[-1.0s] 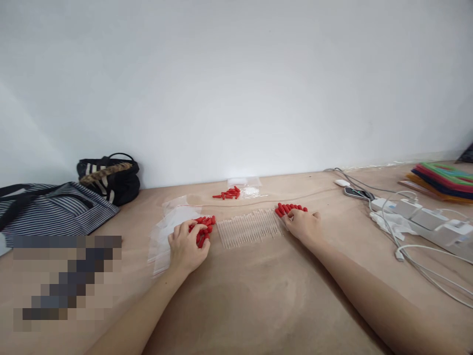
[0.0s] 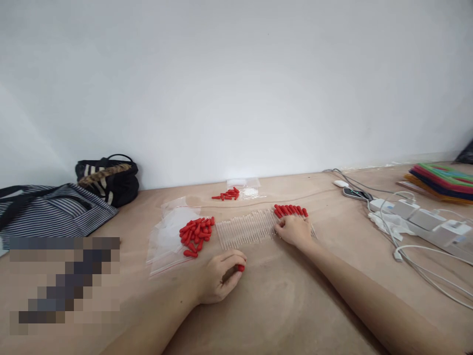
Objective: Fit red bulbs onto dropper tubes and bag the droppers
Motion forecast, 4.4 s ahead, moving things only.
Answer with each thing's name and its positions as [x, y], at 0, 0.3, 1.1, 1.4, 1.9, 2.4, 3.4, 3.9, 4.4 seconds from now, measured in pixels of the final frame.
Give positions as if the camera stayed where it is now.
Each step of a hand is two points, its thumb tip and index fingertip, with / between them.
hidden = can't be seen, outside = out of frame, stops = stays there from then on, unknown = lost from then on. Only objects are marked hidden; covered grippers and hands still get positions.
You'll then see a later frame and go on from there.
red rubber bulb: [240, 267] [239, 268] [234, 253] [234, 256] [235, 251] [234, 250] [229, 250] [231, 256] [233, 258]
clear glass dropper tube: hidden [279, 221] [264, 232] [260, 237] [257, 241] [253, 251] [249, 252] [250, 255] [250, 256]
left hand: [238, 273]/[246, 273] [242, 273]/[244, 279] [235, 256]/[237, 256] [235, 258]/[238, 257] [234, 253]/[240, 250] [234, 252]/[240, 251] [234, 251]/[237, 246] [238, 257]/[239, 250] [240, 260]/[241, 251]
right hand: [280, 225]/[281, 233] [280, 219]/[283, 225] [274, 231]/[275, 233] [270, 237]/[271, 239] [262, 241]/[263, 241] [260, 249]/[260, 253] [256, 255]/[250, 256] [262, 255]/[256, 262] [259, 255]/[250, 258]

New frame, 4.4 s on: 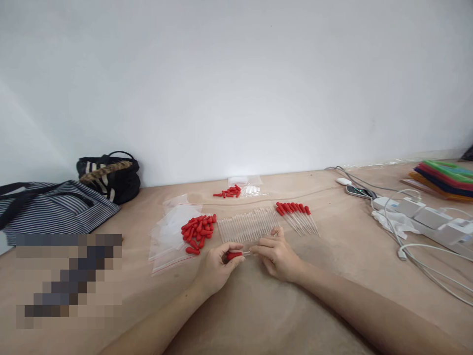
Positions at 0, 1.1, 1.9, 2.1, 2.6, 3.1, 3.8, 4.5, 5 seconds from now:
red rubber bulb: [234, 255] [244, 241] [277, 209] stops
clear glass dropper tube: [252, 253] [259, 242] [282, 219] hidden hidden hidden hidden hidden hidden
red rubber bulb: hidden hidden hidden hidden hidden [214, 217] [240, 247] [237, 244] [237, 252]
clear glass dropper tube: hidden hidden hidden hidden hidden [278, 217] [263, 241] [255, 244] [255, 249]
left hand: [242, 258]/[242, 248] [242, 256]/[238, 235] [217, 234]/[215, 231] [201, 228]/[199, 225] [215, 217]/[209, 220] [218, 218]/[215, 221] [244, 249]/[244, 250] [243, 248]/[241, 247] [244, 253]/[245, 249]
right hand: [260, 252]/[251, 256] [266, 240]/[263, 243] [282, 216]/[282, 220] [279, 221]/[282, 225] [280, 223]/[283, 230] [280, 218]/[278, 221] [265, 241]/[262, 244] [261, 248]/[253, 246] [267, 250]/[252, 250]

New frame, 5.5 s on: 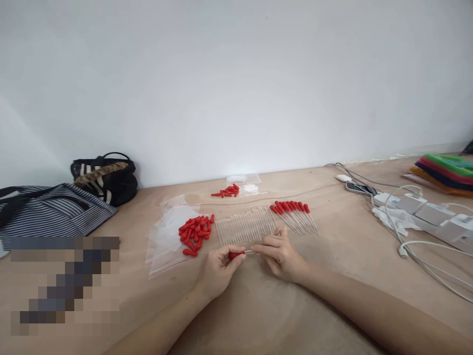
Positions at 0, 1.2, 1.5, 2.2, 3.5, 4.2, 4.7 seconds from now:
red rubber bulb: [236, 255] [237, 252] [237, 248] [274, 209] stops
clear glass dropper tube: [254, 252] [255, 250] [255, 249] [282, 219] hidden hidden hidden
red rubber bulb: hidden hidden hidden hidden [239, 256] [233, 245] [231, 242]
clear glass dropper tube: hidden hidden hidden hidden [258, 234] [255, 234] [252, 242]
left hand: [243, 257]/[245, 253] [245, 254]/[245, 251] [241, 251]/[244, 243] [212, 239]/[209, 233] [240, 263]/[245, 256] [237, 248]/[238, 248] [236, 243]/[236, 242]
right hand: [264, 252]/[250, 252] [259, 250]/[250, 250] [258, 250]/[253, 251] [277, 215]/[282, 218] [270, 234]/[274, 239] [259, 235]/[260, 236] [258, 244]/[253, 245]

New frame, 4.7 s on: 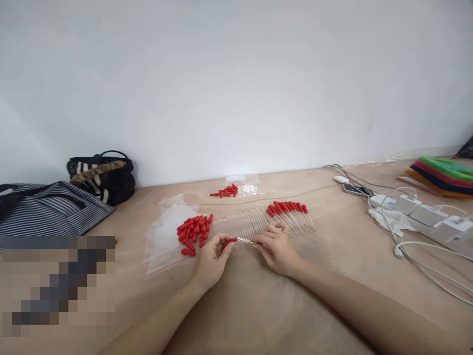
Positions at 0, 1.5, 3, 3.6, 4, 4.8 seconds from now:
red rubber bulb: [230, 242] [233, 258] [242, 246] [239, 249] [254, 216] [273, 211]
clear glass dropper tube: [251, 242] [253, 253] [260, 243] [256, 248] [268, 225] [279, 222]
left hand: [235, 243]/[235, 242] [241, 258]/[248, 255] [235, 250]/[235, 242] [234, 252]/[236, 249] [232, 249]/[231, 238] [205, 247]/[204, 239]
right hand: [256, 244]/[252, 245] [257, 251]/[258, 261] [259, 243]/[261, 252] [259, 251]/[258, 252] [269, 226]/[269, 230] [273, 221]/[278, 224]

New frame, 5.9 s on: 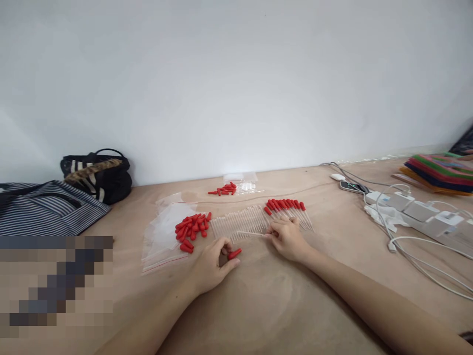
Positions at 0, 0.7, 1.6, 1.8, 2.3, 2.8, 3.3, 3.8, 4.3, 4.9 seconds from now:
red rubber bulb: [234, 254] [231, 254] [231, 246] [232, 247] [232, 251] [231, 250] [270, 209] stops
clear glass dropper tube: [253, 234] [251, 247] [251, 245] [251, 247] [252, 249] [250, 248] [278, 219] hidden hidden hidden
left hand: [235, 260]/[234, 255] [235, 254]/[238, 257] [237, 250]/[237, 245] [238, 250]/[237, 246] [241, 254]/[240, 251] [241, 253]/[240, 246] [205, 234]/[205, 233] [207, 232]/[208, 233] [235, 260]/[243, 267] [238, 257]/[240, 254]
right hand: [267, 234]/[270, 239] [252, 247]/[258, 247] [257, 247]/[248, 247] [258, 248]/[246, 248] [258, 249]/[248, 249] [252, 252]/[243, 251] [280, 214]/[279, 220] [272, 217]/[275, 221] [269, 222]/[269, 228] [271, 219]/[272, 228]

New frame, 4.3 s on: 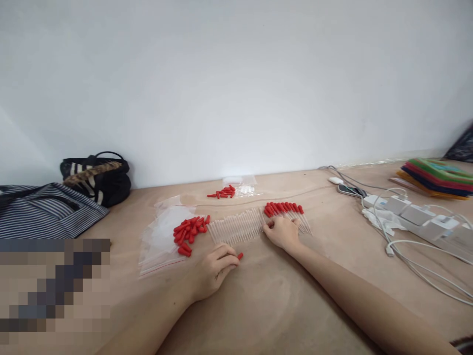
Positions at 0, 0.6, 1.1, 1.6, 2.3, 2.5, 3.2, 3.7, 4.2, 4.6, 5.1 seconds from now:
red rubber bulb: [239, 256] [235, 257] [221, 242] [224, 247] [227, 248] [227, 247] [229, 256] [228, 259] [264, 210] [262, 211] [261, 212]
clear glass dropper tube: [262, 220] [263, 221] [250, 234] [247, 246] [248, 246] [248, 248] [249, 253] [247, 257] [275, 220] [271, 222] [269, 223]
left hand: [233, 264]/[241, 271] [236, 261]/[239, 258] [223, 245]/[226, 243] [229, 249]/[233, 248] [233, 251]/[235, 243] [233, 251]/[235, 246] [235, 259]/[236, 250] [235, 261]/[237, 254] [215, 241]/[213, 234] [210, 241]/[208, 235] [202, 234]/[200, 233]
right hand: [267, 225]/[268, 232] [270, 223]/[271, 232] [268, 232]/[270, 237] [262, 243]/[265, 246] [253, 248]/[249, 250] [251, 252]/[247, 253] [254, 254]/[248, 256] [251, 255]/[245, 260] [274, 218]/[276, 224] [270, 218]/[275, 223] [266, 222]/[272, 227]

